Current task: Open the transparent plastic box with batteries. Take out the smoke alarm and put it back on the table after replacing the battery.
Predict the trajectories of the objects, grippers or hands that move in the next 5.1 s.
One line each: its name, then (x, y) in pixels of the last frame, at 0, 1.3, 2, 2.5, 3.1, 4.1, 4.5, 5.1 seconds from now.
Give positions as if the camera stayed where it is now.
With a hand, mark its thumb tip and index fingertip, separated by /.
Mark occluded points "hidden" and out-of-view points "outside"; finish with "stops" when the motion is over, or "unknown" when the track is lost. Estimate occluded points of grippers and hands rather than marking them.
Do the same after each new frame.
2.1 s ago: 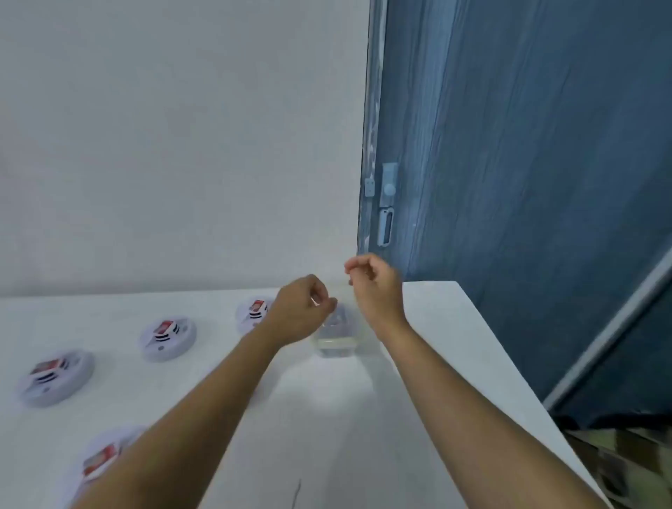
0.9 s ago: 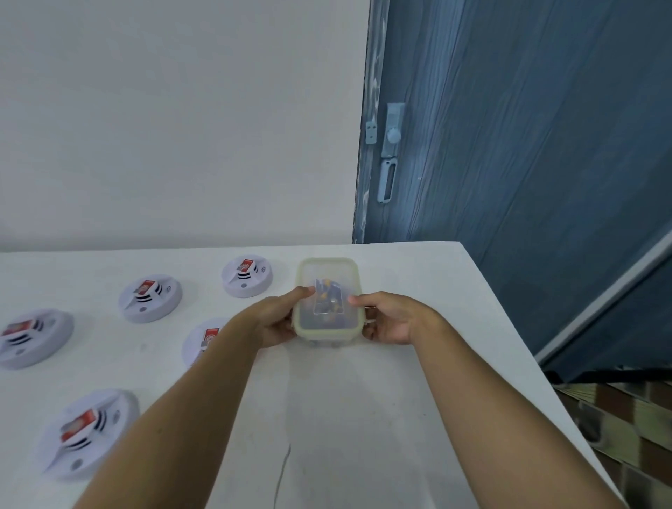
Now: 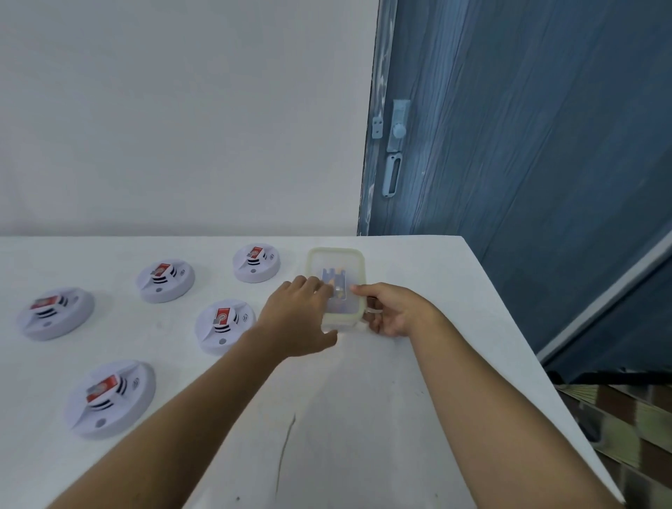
transparent plastic battery box: (336, 294) (335, 295) (332, 295) (332, 292) (330, 289) (329, 272) stops
clear lid with green rim: (336, 284) (335, 284) (333, 284) (333, 281) (331, 276) (335, 376) (340, 375) (328, 384)
left hand: (332, 336)/(322, 303) (320, 272)/(297, 264) (334, 239)/(331, 253) (338, 233)/(327, 244) (311, 253)/(291, 248) (310, 360)/(288, 339) (313, 354)/(295, 344) (297, 341)/(288, 338)
right hand: (347, 295)/(353, 298) (350, 284)/(352, 287) (355, 266)/(361, 274) (348, 259)/(360, 264) (361, 262)/(360, 273) (364, 350)/(372, 335) (369, 344)/(375, 330) (321, 341)/(312, 329)

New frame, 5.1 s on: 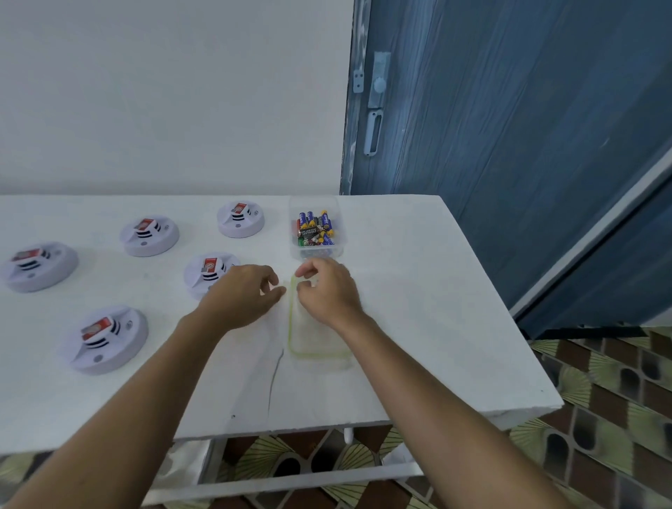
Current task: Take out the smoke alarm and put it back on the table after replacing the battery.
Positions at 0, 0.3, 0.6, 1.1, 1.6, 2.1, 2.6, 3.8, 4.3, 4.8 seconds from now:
round white smoke alarm: (211, 274) (220, 270) (226, 264) (266, 256) (291, 257) (305, 265) (303, 264) (299, 270) (308, 264) (310, 265)
white mounting plate: hidden hidden hidden (266, 257) (290, 254) (302, 263) (289, 263) (223, 285) stops
black AA battery: hidden hidden hidden hidden hidden hidden hidden (285, 284) (293, 278) (297, 276)
left hand: (283, 285)/(274, 284) (241, 282)/(215, 250) (243, 270)/(225, 252) (220, 205)/(257, 232) (282, 241)/(278, 235) (305, 264)/(294, 247) (286, 256)/(285, 251) (285, 282)/(291, 253) (296, 278)/(286, 263) (304, 280)/(292, 267)
right hand: (305, 284)/(297, 274) (260, 280)/(252, 271) (264, 261)/(260, 248) (291, 229)/(261, 232) (301, 233)/(282, 232) (306, 229)/(299, 236) (303, 229)/(299, 233) (305, 239)/(284, 244) (314, 235)/(293, 237) (310, 235)/(301, 236)

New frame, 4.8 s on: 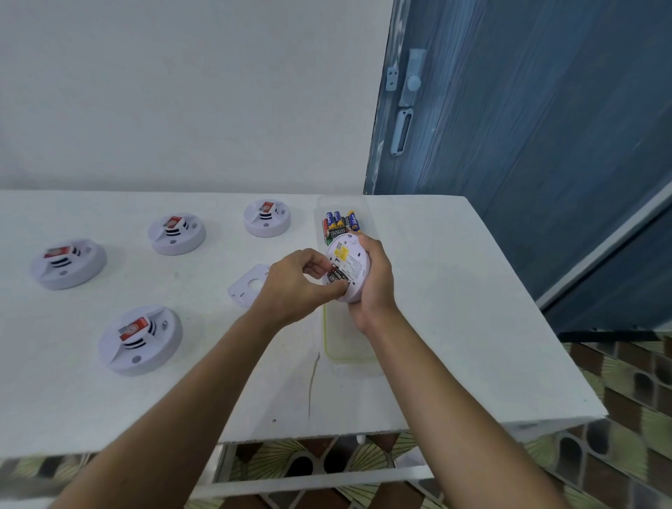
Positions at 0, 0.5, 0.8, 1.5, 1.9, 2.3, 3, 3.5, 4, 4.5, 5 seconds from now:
round white smoke alarm: (345, 268) (356, 269) (368, 271) (407, 276) (401, 278) (395, 271) (392, 269) (400, 265) (405, 267) (397, 265) (414, 243)
black AA battery: (336, 279) (348, 281) (362, 283) (351, 283) (349, 297) (359, 293) stops
black AA battery: (339, 274) (352, 276) (368, 277) (402, 288) (396, 292) (393, 281) (393, 280) (400, 277) (356, 274) (349, 284) (361, 285)
left hand: (342, 283)/(330, 270) (362, 288)/(340, 272) (373, 289)/(349, 276) (360, 289)/(357, 284) (356, 295)/(350, 291) (388, 288)/(381, 270) (396, 292)/(378, 285) (393, 279)/(395, 279) (344, 279)/(354, 270) (336, 279)/(345, 272) (355, 232)/(356, 237)
right hand: (352, 237)/(336, 237) (364, 239)/(348, 239) (377, 241)/(363, 245) (422, 249)/(409, 252) (416, 251)/(402, 255) (406, 246)/(394, 246) (399, 244)/(389, 239) (408, 241)/(402, 237) (419, 243)/(410, 237) (410, 240)/(401, 239) (431, 220)/(423, 219)

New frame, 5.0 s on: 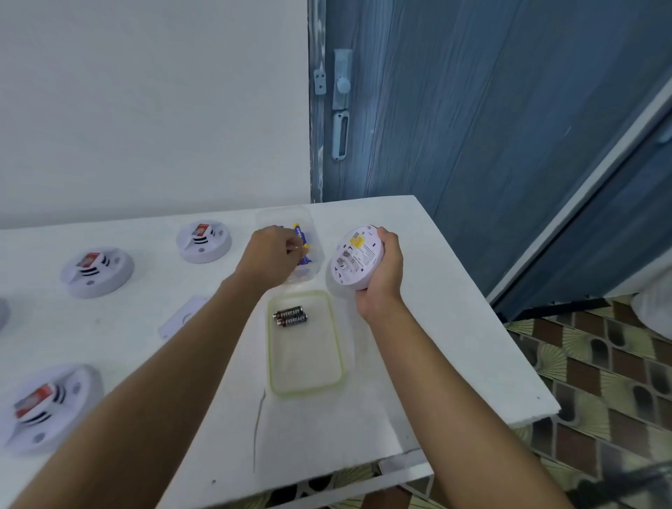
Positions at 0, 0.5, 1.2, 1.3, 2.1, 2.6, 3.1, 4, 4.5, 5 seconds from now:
blue and yellow AA battery: hidden hidden (338, 232) (343, 238) (361, 266) (358, 271) (357, 272) (361, 260) (354, 252) (352, 252)
left hand: (296, 249)/(299, 255) (306, 257)/(290, 247) (348, 253)/(340, 226) (349, 256)/(344, 231) (357, 256)/(357, 245) (354, 262)/(354, 253) (353, 265)/(348, 257) (291, 244)/(304, 235) (293, 244)/(300, 238) (291, 205)/(306, 214)
right hand: (371, 231)/(363, 231) (380, 226)/(370, 226) (380, 227)/(360, 225) (384, 226)/(362, 222) (390, 234)/(367, 230) (385, 237)/(366, 229) (385, 239)/(366, 229) (385, 230)/(372, 232) (376, 224)/(362, 223) (379, 224)/(361, 221)

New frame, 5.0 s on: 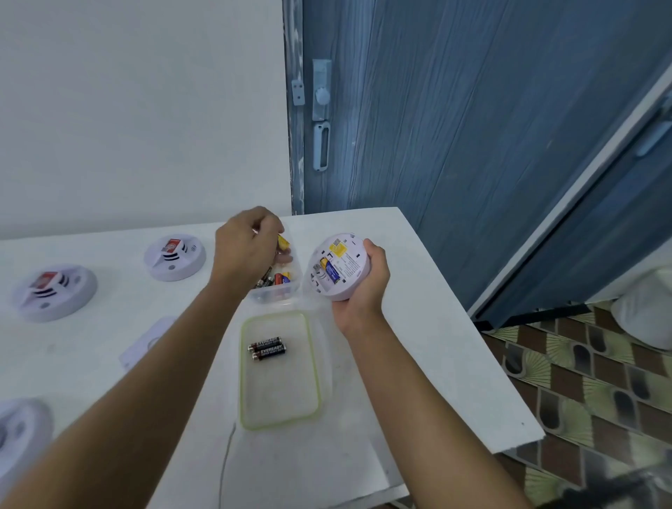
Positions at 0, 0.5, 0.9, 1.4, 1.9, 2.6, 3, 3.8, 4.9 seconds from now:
round white smoke alarm: (339, 267) (324, 274) (317, 283) (299, 295) (278, 298) (241, 304) (239, 306) (234, 307) (231, 308)
white mounting plate: (148, 344) (148, 344) (148, 344) (148, 344) (148, 344) (168, 339) (187, 300) (233, 302) (232, 296)
blue and yellow AA battery: (331, 271) (314, 278) (307, 286) (291, 302) (267, 306) (231, 313) (227, 316) hidden hidden
blue and yellow AA battery: (281, 242) (303, 279) (300, 295) (283, 310) (262, 315) (226, 322) (221, 325) hidden hidden
left hand: (265, 222)/(282, 232) (303, 283)/(297, 284) (301, 302)/(304, 290) (291, 328)/(285, 319) (244, 319)/(236, 337) (177, 361)/(149, 334) (189, 320)/(175, 279) (237, 328)/(210, 279) (230, 358)/(215, 304)
right hand: (358, 242)/(341, 238) (341, 249)/(322, 246) (334, 256)/(316, 254) (316, 265)/(299, 265) (296, 268)/(274, 268) (260, 273)/(237, 269) (251, 273)/(230, 270) (244, 274)/(228, 271) (253, 270)/(224, 280)

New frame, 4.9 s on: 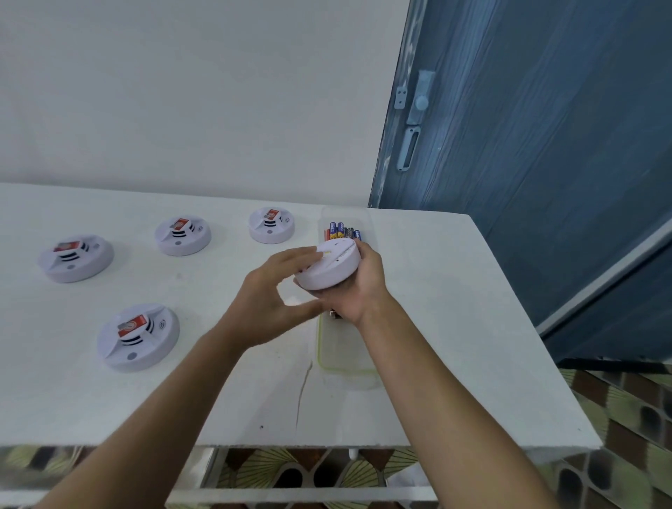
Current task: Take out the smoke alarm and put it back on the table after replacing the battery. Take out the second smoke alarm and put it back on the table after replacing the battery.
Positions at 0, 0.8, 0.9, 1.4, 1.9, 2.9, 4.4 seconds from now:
round white smoke alarm: (328, 264) (314, 250) (316, 250) (316, 249) (313, 251) (282, 267) (253, 288)
left hand: (328, 299)/(321, 256) (309, 255)/(307, 234) (314, 271)/(311, 232) (311, 271)/(302, 228) (308, 274)/(298, 229) (264, 261)/(267, 249) (255, 227)/(242, 226)
right hand: (347, 239)/(321, 244) (338, 236)/(329, 241) (339, 234)/(330, 239) (340, 234)/(330, 236) (339, 236)/(329, 238) (312, 252)/(304, 254) (268, 234)/(276, 236)

